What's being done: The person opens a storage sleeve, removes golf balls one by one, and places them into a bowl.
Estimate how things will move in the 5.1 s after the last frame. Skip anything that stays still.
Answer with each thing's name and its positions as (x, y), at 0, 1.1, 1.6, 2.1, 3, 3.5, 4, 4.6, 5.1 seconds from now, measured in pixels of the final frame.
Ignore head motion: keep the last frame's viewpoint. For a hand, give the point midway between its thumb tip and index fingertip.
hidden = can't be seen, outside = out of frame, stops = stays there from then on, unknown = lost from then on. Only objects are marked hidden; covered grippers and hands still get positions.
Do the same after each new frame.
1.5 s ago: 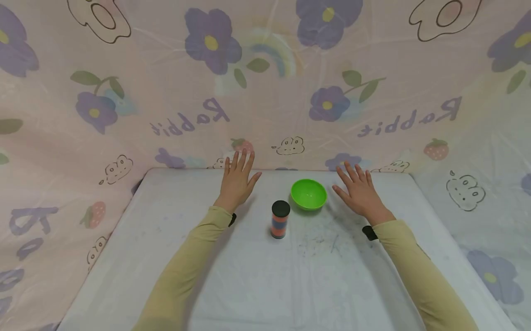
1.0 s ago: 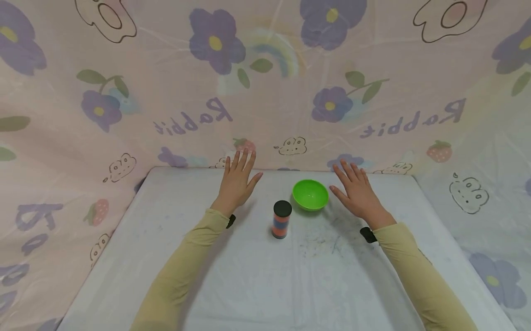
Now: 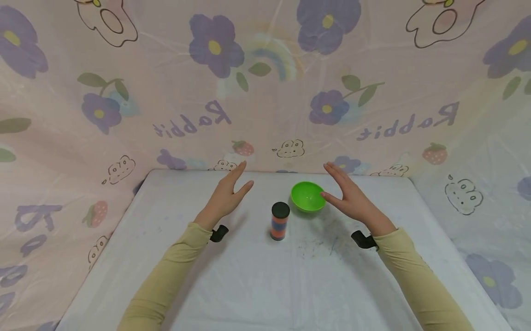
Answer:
black sleeve cap: (280, 210) (280, 210) (280, 210) (280, 210) (280, 210) (280, 210) (280, 210) (286, 212) (292, 210)
left hand: (250, 172) (252, 195) (262, 208) (271, 218) (278, 221) (281, 225) (281, 225) (284, 227) (284, 228)
right hand: (326, 181) (316, 193) (310, 200) (300, 208) (290, 212) (284, 213) (280, 214) (286, 215) (291, 214)

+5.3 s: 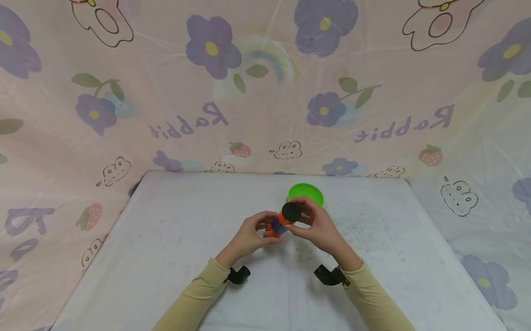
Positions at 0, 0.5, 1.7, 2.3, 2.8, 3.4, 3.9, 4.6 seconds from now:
clear plastic storage sleeve: (280, 225) (279, 229) (274, 235) (276, 235) (277, 237) stops
black sleeve cap: (291, 212) (291, 215) (293, 224) (295, 226) (297, 229) (297, 233) (296, 230) (300, 224)
orange golf ball: (285, 219) (285, 221) (285, 228) (286, 231) (288, 233) (288, 237) (287, 235) (284, 234)
blue golf ball: (279, 226) (278, 231) (273, 235) (274, 237) (275, 239) stops
orange golf ball: (272, 234) (269, 236) (261, 240) (262, 241) (263, 243) stops
left hand: (283, 230) (282, 235) (276, 240) (277, 242) (278, 244) (278, 247) stops
right hand: (289, 216) (290, 219) (295, 226) (297, 230) (298, 233) (300, 236) (300, 233) (301, 220)

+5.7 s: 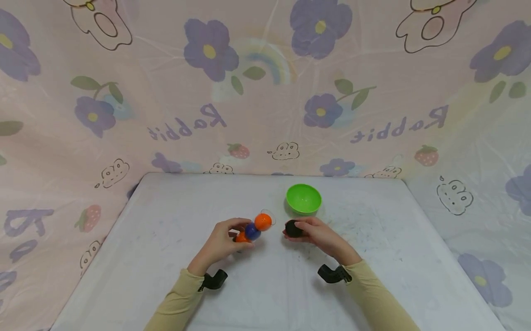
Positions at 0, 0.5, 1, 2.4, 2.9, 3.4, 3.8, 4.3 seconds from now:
clear plastic storage sleeve: (253, 230) (251, 227) (252, 227) (255, 228) (262, 229) (271, 229) stops
black sleeve cap: (294, 228) (282, 231) (274, 231) (270, 237) stops
orange golf ball: (263, 222) (260, 218) (261, 218) (265, 219) (272, 221) (281, 223) (286, 223) (287, 224)
blue golf ball: (252, 231) (250, 228) (251, 228) (253, 229) (260, 229) (269, 230) stops
orange golf ball: (242, 237) (240, 235) (241, 236) (243, 235) (249, 235) (256, 234) stops
left hand: (255, 236) (252, 233) (253, 233) (257, 234) (263, 234) (271, 234) stops
right hand: (294, 225) (283, 229) (276, 229) (290, 217) (297, 214) (296, 218) (297, 219) (296, 223)

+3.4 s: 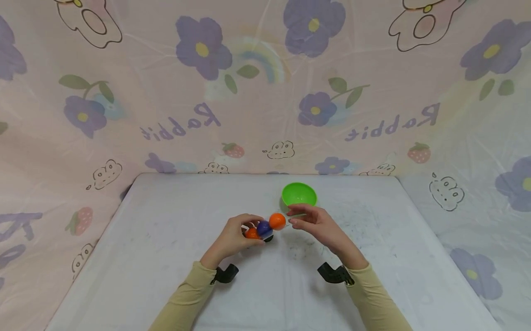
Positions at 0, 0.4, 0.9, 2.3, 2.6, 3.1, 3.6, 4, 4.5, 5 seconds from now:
orange golf ball: (277, 222) (282, 222) (282, 223) (284, 222) (284, 222) (284, 221) (286, 222) (292, 222) stops
blue golf ball: (265, 229) (267, 228) (267, 228) (267, 223) (267, 223) (267, 222) (270, 221) (277, 222) (277, 223) (269, 225)
orange golf ball: (252, 234) (254, 232) (252, 230) (251, 224) (251, 223) (252, 222) (254, 220) (260, 222) (261, 223) (253, 226)

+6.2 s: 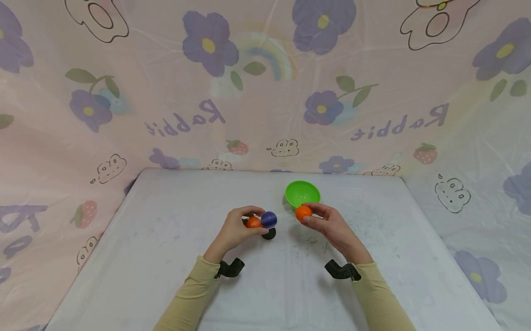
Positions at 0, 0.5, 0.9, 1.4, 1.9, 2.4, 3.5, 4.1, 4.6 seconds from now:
orange golf ball: (304, 214) (305, 207) (307, 201) (308, 193) (303, 191) (298, 192) (293, 199) stops
right hand: (306, 214) (310, 207) (311, 201) (312, 191) (306, 189) (301, 191) (297, 196) (306, 189) (309, 190)

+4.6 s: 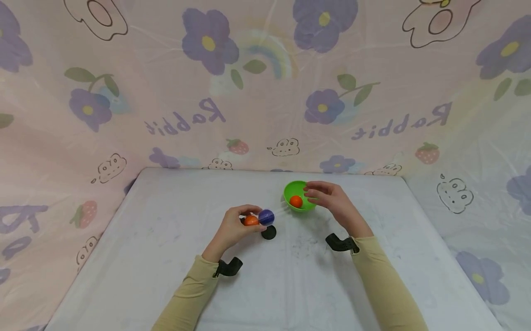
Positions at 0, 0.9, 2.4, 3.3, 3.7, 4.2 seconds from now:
right hand: (309, 189) (303, 209) (298, 219) stops

